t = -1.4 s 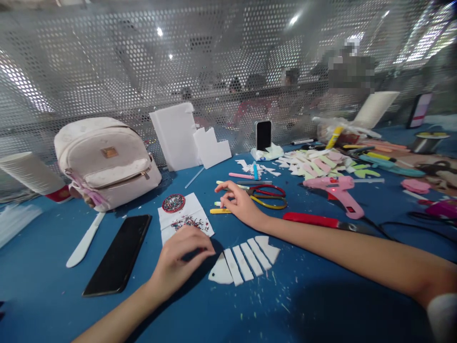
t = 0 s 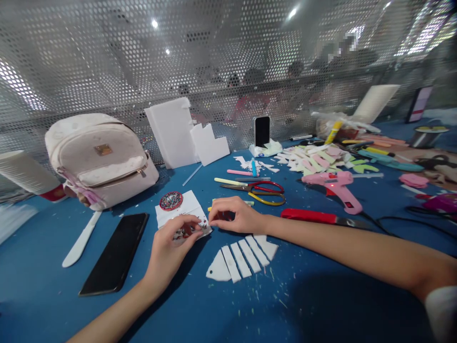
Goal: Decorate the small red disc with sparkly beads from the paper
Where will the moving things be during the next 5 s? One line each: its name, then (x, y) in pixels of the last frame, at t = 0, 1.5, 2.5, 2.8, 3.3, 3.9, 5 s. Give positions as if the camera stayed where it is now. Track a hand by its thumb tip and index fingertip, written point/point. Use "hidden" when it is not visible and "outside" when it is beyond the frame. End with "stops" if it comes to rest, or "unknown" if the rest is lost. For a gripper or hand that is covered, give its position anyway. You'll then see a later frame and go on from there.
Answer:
left hand: (200, 229)/(200, 224) (200, 231)/(198, 223) (205, 230)/(203, 224) (205, 224)/(202, 215) (206, 238)/(207, 235) (201, 227)/(200, 213) (202, 232)/(201, 220)
right hand: (212, 224)/(211, 225) (211, 225)/(211, 226) (211, 230)/(211, 231) (210, 232)/(208, 227) (213, 205)/(215, 205) (224, 183)/(226, 186) (209, 225)/(207, 225)

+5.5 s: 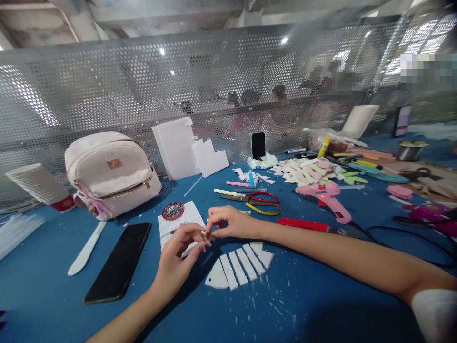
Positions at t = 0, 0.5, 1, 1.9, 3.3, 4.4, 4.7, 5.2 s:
left hand: (203, 240)/(203, 233) (182, 222)/(180, 216) (184, 228)/(187, 231) (183, 229)/(186, 231) (182, 230)/(181, 233) (184, 230)/(184, 234) stops
right hand: (208, 239)/(206, 237) (212, 210)/(215, 212) (216, 202)/(219, 206) stops

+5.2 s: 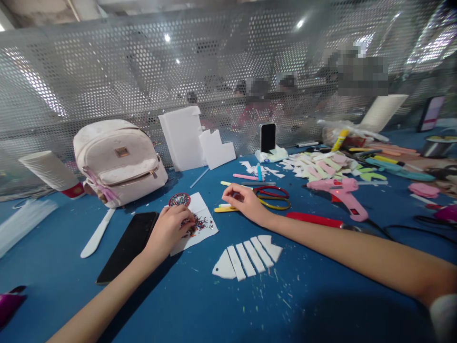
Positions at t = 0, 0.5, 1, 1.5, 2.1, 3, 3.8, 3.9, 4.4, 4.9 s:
left hand: (192, 221)/(193, 224) (193, 220)/(192, 224) (192, 220)/(193, 224) (193, 220)/(193, 224) (193, 221)/(193, 226) (194, 218)/(194, 223) (194, 220)/(196, 223) (194, 220)/(196, 224) (195, 221)/(196, 224) (207, 235)/(206, 242)

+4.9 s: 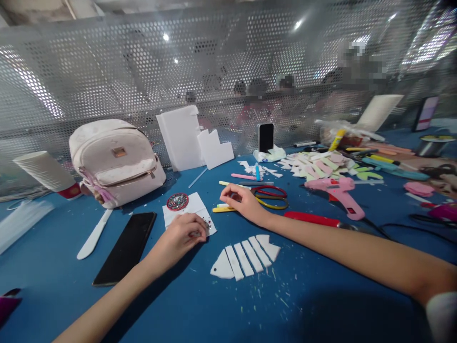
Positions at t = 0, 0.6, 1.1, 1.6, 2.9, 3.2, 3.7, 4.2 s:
left hand: (205, 235)/(205, 242) (207, 239)/(208, 244) (204, 230)/(203, 235) (210, 232)/(207, 221) (211, 232)/(205, 220) (210, 232)/(205, 221) (208, 228)/(202, 218) (202, 223)/(195, 213)
right hand: (221, 198)/(223, 200) (221, 198)/(223, 201) (220, 198)/(223, 201) (221, 205)/(223, 208) stops

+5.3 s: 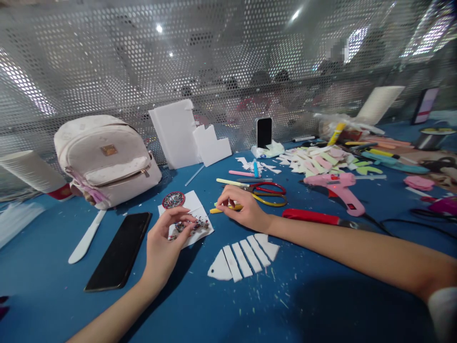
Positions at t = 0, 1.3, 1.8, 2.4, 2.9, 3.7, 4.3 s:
tiny sparkly bead: (194, 223) (202, 228) (201, 227) (196, 223) (194, 220) (191, 218) (192, 221)

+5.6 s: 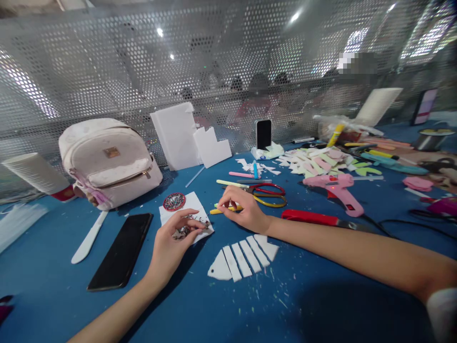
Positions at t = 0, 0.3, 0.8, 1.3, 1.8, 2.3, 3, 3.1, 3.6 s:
tiny sparkly bead: (203, 229) (203, 229) (201, 226) (196, 221) (197, 221) (203, 225) (212, 218) (212, 219) hidden
left hand: (200, 227)/(197, 214) (200, 227)/(197, 214) (198, 224)/(194, 211) (194, 221)/(189, 210) (195, 223)/(195, 219) (203, 225)/(200, 221) (210, 217)/(208, 211) (210, 217)/(209, 213) (211, 232)/(215, 235)
right hand: (220, 207)/(222, 210) (220, 207)/(222, 210) (220, 208)/(221, 210) (218, 212)/(220, 215) (217, 214)/(218, 215) (215, 222)/(216, 222) (215, 222)/(215, 218) (215, 222)/(215, 219) (214, 216)/(215, 215)

